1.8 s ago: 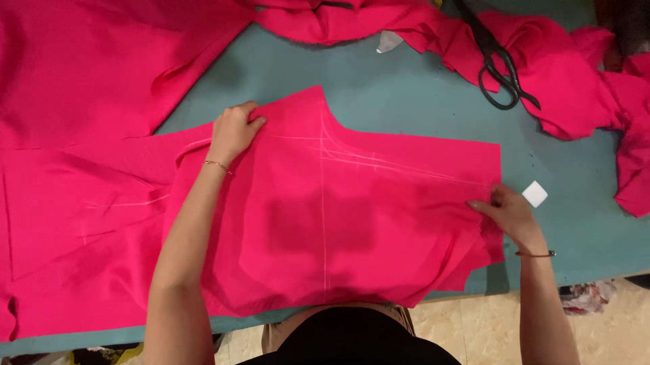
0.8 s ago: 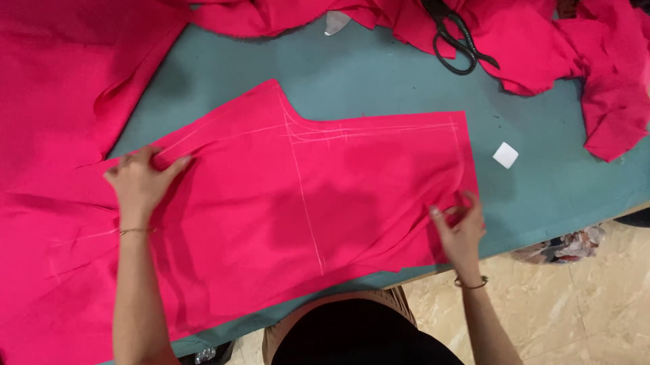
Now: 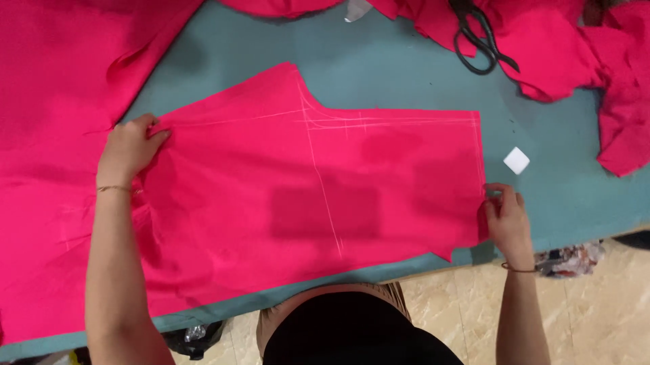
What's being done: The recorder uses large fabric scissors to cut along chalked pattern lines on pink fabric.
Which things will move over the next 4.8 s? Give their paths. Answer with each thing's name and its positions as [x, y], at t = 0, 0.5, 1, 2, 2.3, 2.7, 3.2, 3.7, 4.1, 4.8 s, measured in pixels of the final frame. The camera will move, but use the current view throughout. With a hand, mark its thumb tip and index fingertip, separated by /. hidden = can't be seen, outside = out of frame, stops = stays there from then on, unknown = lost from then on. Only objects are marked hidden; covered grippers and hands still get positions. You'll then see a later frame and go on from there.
pink fabric panel with chalk lines: [295, 198] [330, 186] [346, 179] [372, 183] [360, 188] [363, 183] [342, 185] [344, 174] [346, 174] [334, 159]
left hand: [169, 134]/[156, 125] [234, 122]/[213, 118] [234, 119]/[221, 109] [402, 156]/[397, 131] [418, 158]/[412, 135] [412, 163]/[405, 132] [242, 179]/[198, 175] [249, 204]/[219, 203] [220, 214]/[214, 215] [228, 117]/[214, 109]
right hand: [490, 201]/[494, 186] [482, 163]/[491, 142] [475, 162]/[487, 133] [467, 159]/[476, 134] [491, 150]/[512, 128] [501, 159]/[520, 132] [441, 217]/[446, 186] [401, 264]/[395, 240] [407, 232]/[405, 225] [398, 61]/[405, 54]

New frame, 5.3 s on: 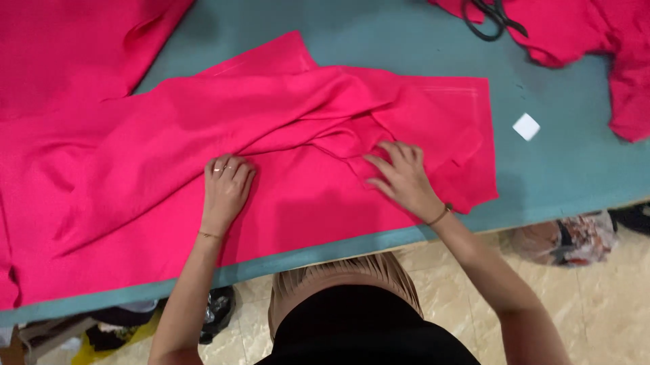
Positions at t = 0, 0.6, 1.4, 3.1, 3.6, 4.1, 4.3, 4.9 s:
pink fabric panel with chalk lines: [284, 152] [283, 147] [299, 141] hidden hidden [292, 100] [298, 127] [304, 148]
left hand: [253, 173]/[249, 168] [264, 51]/[257, 37] [270, 45]/[256, 40] unknown
right hand: [367, 180]/[369, 156] [464, 81]/[466, 78] [414, 161]/[415, 153] unknown

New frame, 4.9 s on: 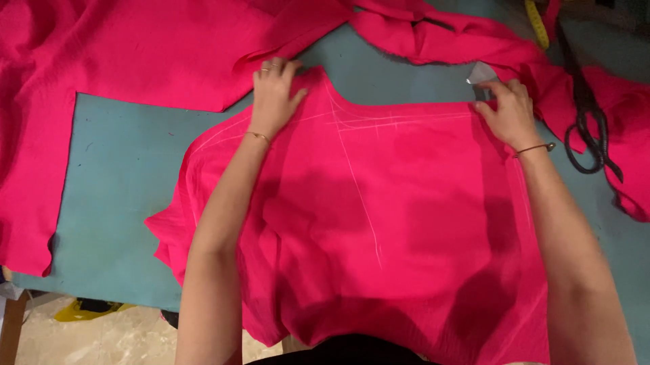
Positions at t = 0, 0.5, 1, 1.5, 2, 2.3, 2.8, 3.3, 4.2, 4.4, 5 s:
pink fabric panel with chalk lines: [355, 213] [368, 229] [364, 222] [354, 236] [366, 243] [353, 245] [374, 239] [356, 236] [345, 233] [344, 225] [335, 195]
left hand: [306, 93]/[299, 68] [328, 117]/[314, 102] [354, 181]/[349, 146] [467, 174]/[467, 147] [448, 305]/[438, 300] [451, 169]/[450, 152] [481, 96]/[486, 78] [462, 130]/[463, 100] [311, 359]/[311, 354] [263, 344]/[249, 332] [203, 198]/[189, 179]
right hand: [475, 106]/[480, 87] [448, 86]/[459, 63] [546, 242]/[577, 225] [560, 333]/[587, 325] [538, 358]/[557, 344] outside outside [600, 353]/[606, 349] outside outside/[512, 355] [556, 217]/[583, 197]

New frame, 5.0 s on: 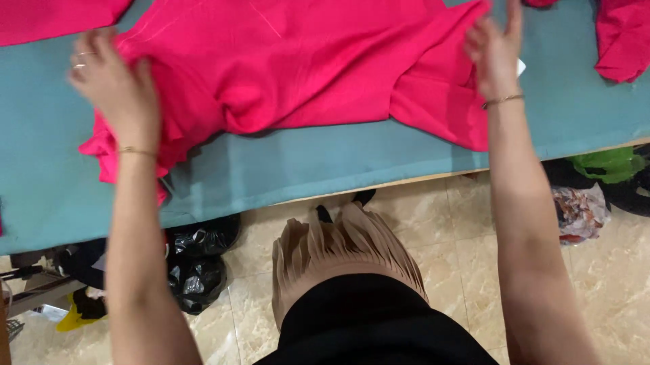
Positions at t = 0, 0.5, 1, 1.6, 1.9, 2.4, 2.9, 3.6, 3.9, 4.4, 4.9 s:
pink fabric panel with chalk lines: [284, 66] [301, 68] [302, 87] [312, 92] [325, 97] [327, 107] [313, 139] [313, 139] [313, 139] [289, 162] [292, 156]
long crumpled pink fabric scrap: [622, 35] [622, 35] [622, 35] [622, 35] [622, 35] [622, 35] outside outside outside stops
left hand: [145, 74]/[121, 45] [286, 155]/[276, 136] [228, 156]/[227, 145] [253, 168]/[261, 148] [251, 174]/[249, 159] [327, 138]/[322, 100] outside unknown
right hand: [486, 24]/[505, 0] [382, 138]/[396, 120] [385, 155]/[384, 150] [412, 166]/[409, 156] [505, 142]/[517, 130] [484, 44]/[487, 14] [470, 9]/outside outside outside [400, 96]/[426, 49] [447, 109]/[454, 83]

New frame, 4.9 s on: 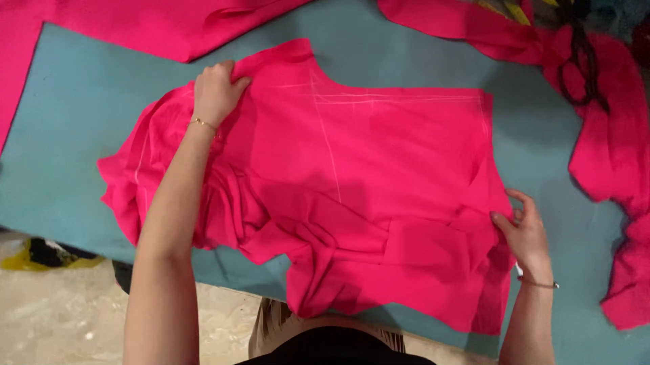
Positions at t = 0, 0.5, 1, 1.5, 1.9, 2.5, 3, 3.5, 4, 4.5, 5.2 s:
pink fabric panel with chalk lines: [325, 188] [345, 211] [341, 204] [348, 224] [351, 227] [348, 225] [344, 224] [340, 217] [342, 223] [360, 228] [375, 223]
left hand: [249, 80]/[234, 77] [335, 144]/[337, 114] [350, 241]/[377, 197] [335, 144]/[317, 115] [315, 138]/[291, 129] [329, 173]/[317, 154] [313, 139]/[302, 119] [295, 94]/[286, 87] [348, 155]/[351, 138] [368, 174]/[366, 149] [377, 341]/[394, 329]
right hand: [495, 213]/[511, 191] [513, 187]/[533, 180] [526, 217]/[542, 201] [523, 214]/[546, 202] [522, 214]/[541, 198] [412, 199]/[416, 178] [353, 191]/[354, 170] [360, 188]/[361, 167] [431, 159]/[446, 139] [447, 200]/[460, 175] outside/[487, 353]

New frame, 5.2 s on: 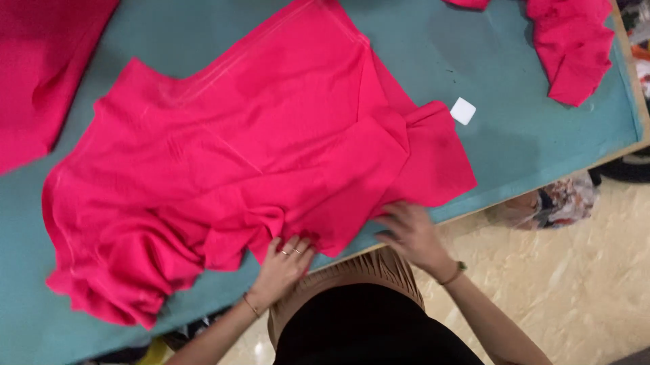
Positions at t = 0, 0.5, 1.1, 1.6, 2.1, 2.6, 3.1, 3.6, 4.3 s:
pink fabric panel with chalk lines: [259, 167] [268, 164] [265, 162] [291, 157] [267, 162] [276, 171] [296, 176] [294, 171] [279, 171]
left hand: [304, 264]/[312, 245] [282, 146]/[276, 141] [269, 251]/[282, 227] [229, 264]/[237, 239] [298, 278]/[292, 267] [290, 299]/[290, 297] [309, 252]/[300, 240] [342, 292]/[342, 284] [282, 232]/[278, 199]
right hand: [380, 235]/[381, 216] [320, 234]/[306, 215] [332, 244]/[330, 240] [378, 257]/[369, 248] [466, 177]/[475, 170] [501, 186]/[508, 178] [500, 181]/[512, 171] [383, 227]/[366, 210] [423, 257]/[411, 248]

